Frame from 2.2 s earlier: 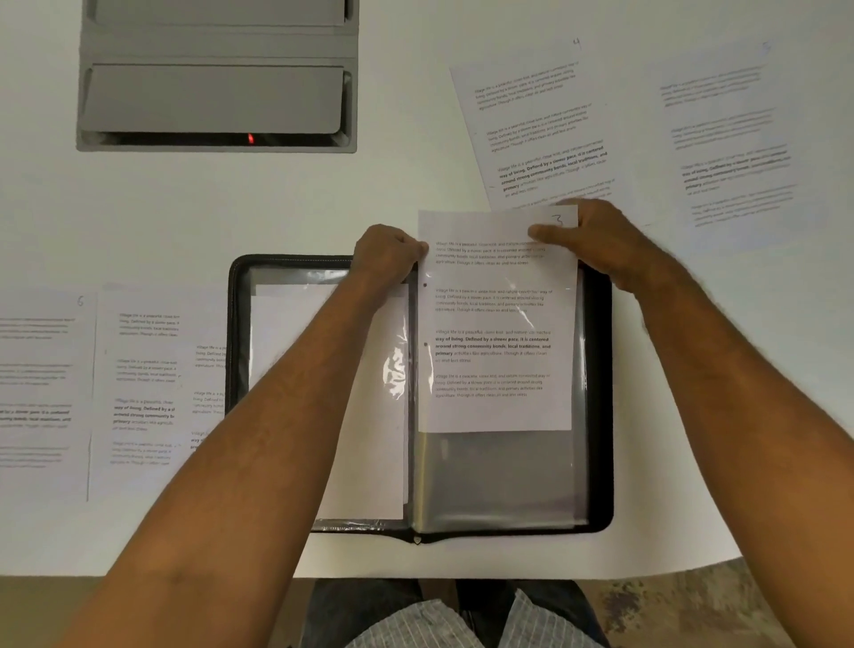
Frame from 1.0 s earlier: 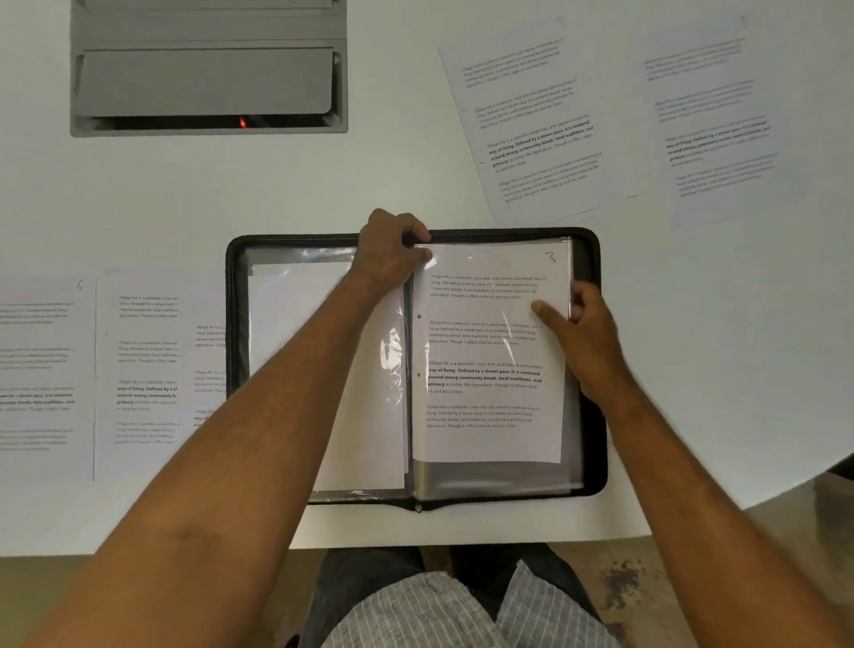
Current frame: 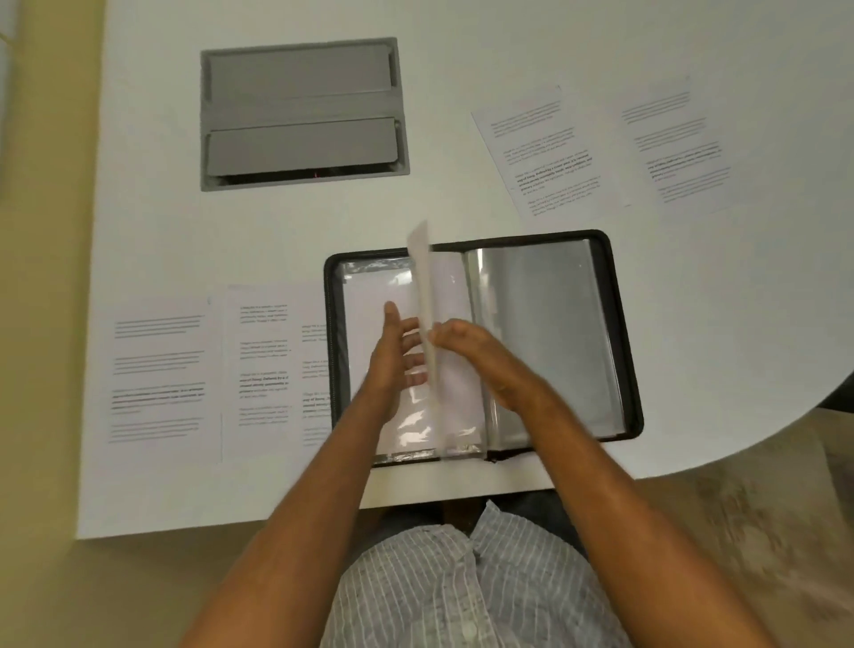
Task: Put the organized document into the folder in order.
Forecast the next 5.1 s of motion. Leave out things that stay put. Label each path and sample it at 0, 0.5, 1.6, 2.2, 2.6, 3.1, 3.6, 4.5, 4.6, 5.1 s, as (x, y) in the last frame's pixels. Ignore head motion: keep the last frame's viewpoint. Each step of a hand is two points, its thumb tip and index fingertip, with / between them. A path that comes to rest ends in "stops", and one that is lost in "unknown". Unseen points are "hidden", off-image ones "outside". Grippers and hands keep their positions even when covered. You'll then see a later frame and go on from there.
printed sheet numbered 3: (438, 345) (410, 351) (410, 342) (408, 343) (410, 362) (411, 353) stops
left hand: (394, 304)/(428, 322) (365, 343)/(369, 340) (363, 331)/(364, 341) (361, 330)/(362, 336) (360, 332)/(362, 336) (390, 336)/(380, 318) (502, 363)/(494, 318) (540, 306)/(516, 269) stops
right hand: (427, 334)/(423, 342) (415, 361)/(414, 351) (411, 259)/(410, 257) (414, 261)/(410, 262) (411, 262)/(410, 263) (476, 306)/(489, 279) (533, 362)/(563, 331) (574, 193)/(623, 170) (574, 196)/(624, 170) (624, 164)/(624, 158)

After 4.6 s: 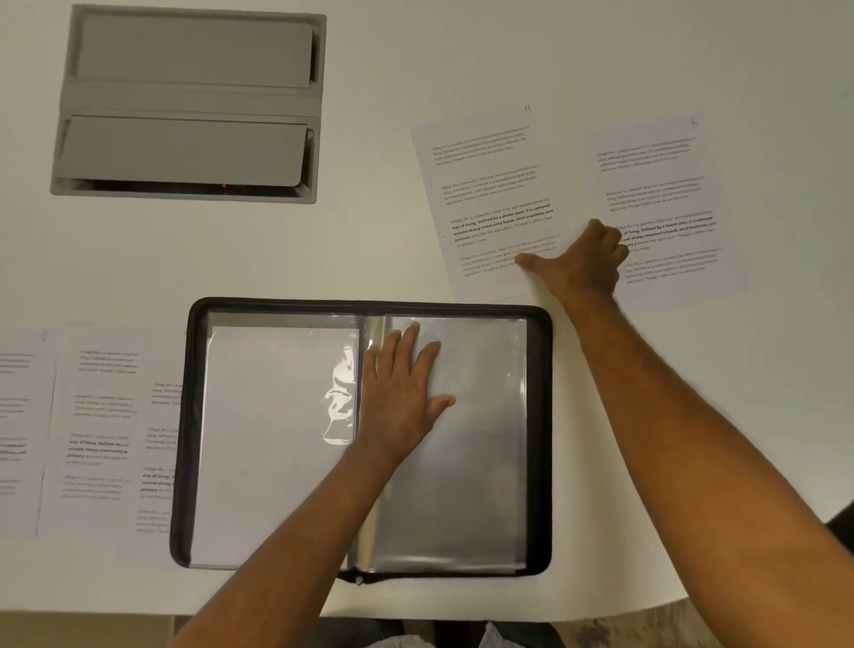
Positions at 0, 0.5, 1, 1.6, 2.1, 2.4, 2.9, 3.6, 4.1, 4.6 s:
printed sheet numbered 4: (492, 200) (492, 190) (430, 276) (329, 380) (314, 392) (315, 392) (317, 388) (316, 397) (341, 375) (347, 241)
left hand: (451, 395)/(428, 345) (451, 394)/(429, 346) (296, 319)/(354, 331) (259, 422)/(271, 414) (243, 439)/(255, 430) (245, 438)/(255, 430) (246, 439)/(256, 429) (259, 434)/(264, 435) (295, 383)/(303, 379) (314, 275)/(316, 267)
right hand: (518, 259)/(588, 232) (580, 234)/(583, 224) (506, 358)/(507, 353) (436, 479)/(505, 462) (438, 489)/(508, 481) (447, 493)/(488, 480) (484, 481)/(510, 485) (476, 494)/(468, 484) (494, 421)/(497, 444) (495, 392)/(495, 370)

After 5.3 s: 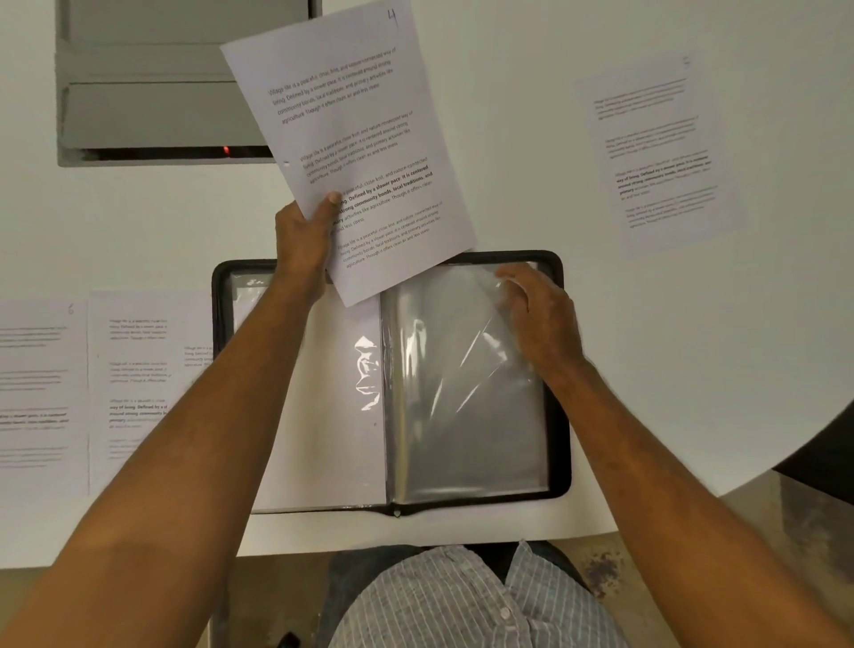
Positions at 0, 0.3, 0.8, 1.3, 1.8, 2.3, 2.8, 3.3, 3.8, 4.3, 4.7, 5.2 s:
printed sheet numbered 4: (358, 160) (362, 144) (365, 133) (416, 126) (453, 139) (484, 166) (559, 140) (569, 143) (567, 140) (546, 98) (537, 92) (523, 105)
left hand: (337, 195)/(339, 190) (340, 183)/(342, 180) (345, 173)/(347, 172) (385, 166)/(387, 163) (419, 177)/(422, 173) (440, 190)/(442, 189) (462, 315)/(435, 271) (444, 315)/(445, 308) (462, 310)/(450, 282) (479, 277)/(486, 275) (481, 273)/(485, 267) (487, 270)/(482, 272)
right hand: (512, 281)/(501, 274) (515, 281)/(499, 255) (509, 294)/(504, 287) (509, 263)/(512, 276) (508, 275)/(512, 254) (517, 217)/(517, 205) (556, 207)/(569, 188) (564, 213)/(581, 191) (559, 204)/(574, 184) (539, 178)/(550, 155) (532, 171)/(544, 147) (529, 179)/(539, 154)

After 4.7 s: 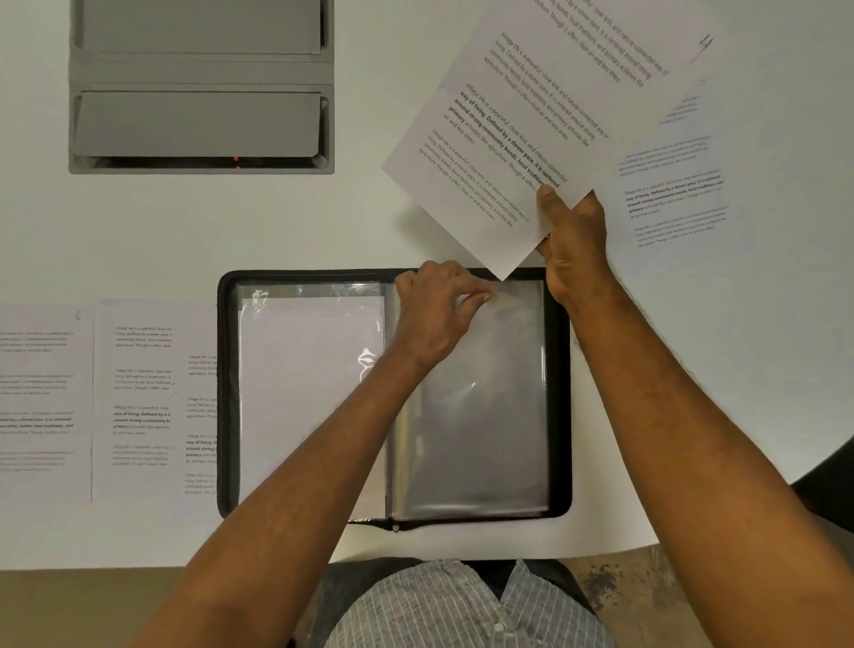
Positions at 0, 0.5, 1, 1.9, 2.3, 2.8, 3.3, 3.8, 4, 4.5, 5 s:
printed sheet numbered 4: (547, 114) (533, 126) (532, 126) (487, 183) (474, 180) (470, 190) (473, 226) (468, 245) (468, 252) (463, 291) (465, 285)
left hand: (486, 292)/(490, 286) (492, 289)/(487, 291) (491, 290)/(485, 290) (443, 295)/(455, 295) (407, 280)/(412, 283) (406, 290)/(414, 290) (410, 288)/(412, 287) stops
right hand: (541, 192)/(553, 168) (537, 200)/(548, 176) (535, 201)/(545, 176) (525, 227)/(520, 203) (520, 223)/(514, 197) (513, 230)/(508, 207) (502, 269)/(499, 249) (507, 239)/(501, 230) (506, 219)/(506, 216) (503, 239)/(504, 236) (502, 219)/(503, 204)

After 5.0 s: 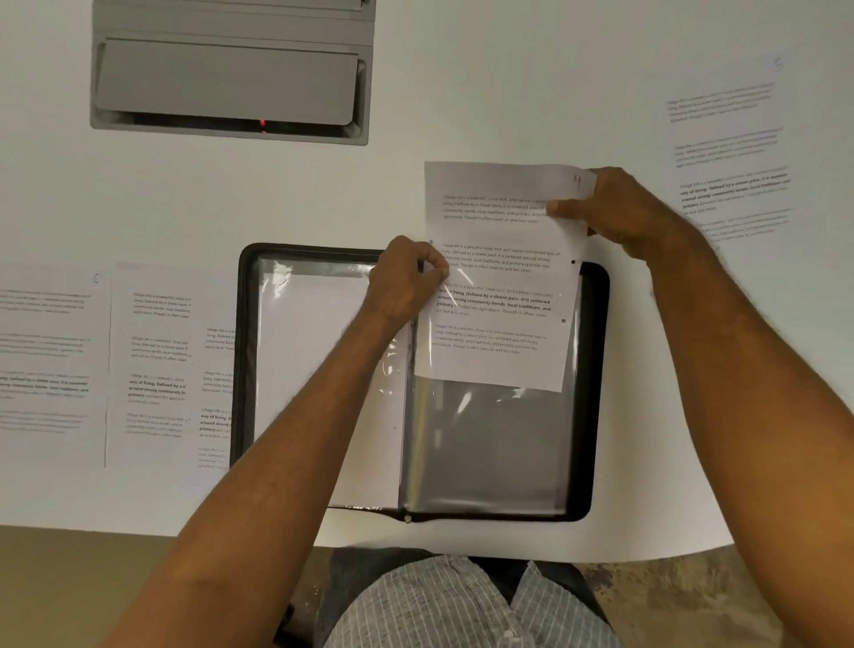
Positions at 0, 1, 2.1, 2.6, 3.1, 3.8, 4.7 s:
printed sheet numbered 4: (500, 275) (491, 338) (486, 396) (487, 409) (422, 441) (326, 413) (330, 389)
black folder with clear plastic sleeves: (415, 382) (414, 382) (413, 382) (418, 388) (400, 440) (417, 405) (417, 390)
left hand: (446, 272)/(447, 276) (442, 271)/(444, 274) (436, 274)/(432, 257) (410, 367)/(407, 353) (380, 449)/(386, 407) (247, 414)/(259, 422) (500, 382)/(490, 339)
right hand: (549, 207)/(549, 190) (532, 256)/(518, 257) (483, 296)/(497, 297) (533, 337)/(556, 327) (432, 444)/(404, 419) (338, 466)/(351, 425) (581, 372)/(602, 345)

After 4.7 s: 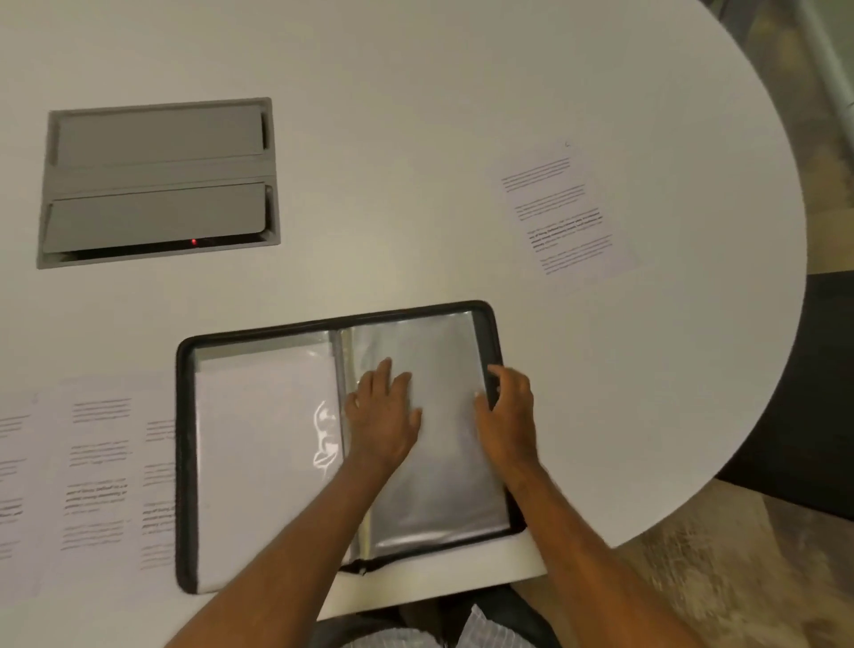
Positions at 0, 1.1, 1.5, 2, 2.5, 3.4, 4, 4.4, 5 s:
printed sheet numbered 5: (559, 216) (553, 210) (531, 257) (461, 330) (405, 362) (420, 354) (485, 296) (496, 260) (465, 228)
left hand: (420, 412)/(405, 376) (453, 383)/(431, 349) (472, 335)/(448, 335) (432, 366)/(438, 369) (362, 396)/(373, 398) (357, 376)/(368, 386) (390, 366)/(373, 331) (377, 358)/(380, 352) (394, 341)/(398, 337)
right hand: (483, 386)/(494, 361) (557, 263)/(607, 240) (531, 293)/(552, 280) (462, 384)/(483, 371) (448, 339)/(440, 352) (453, 348)/(458, 339) (521, 305)/(522, 302) (530, 279)/(533, 271) (469, 273)/(483, 255)

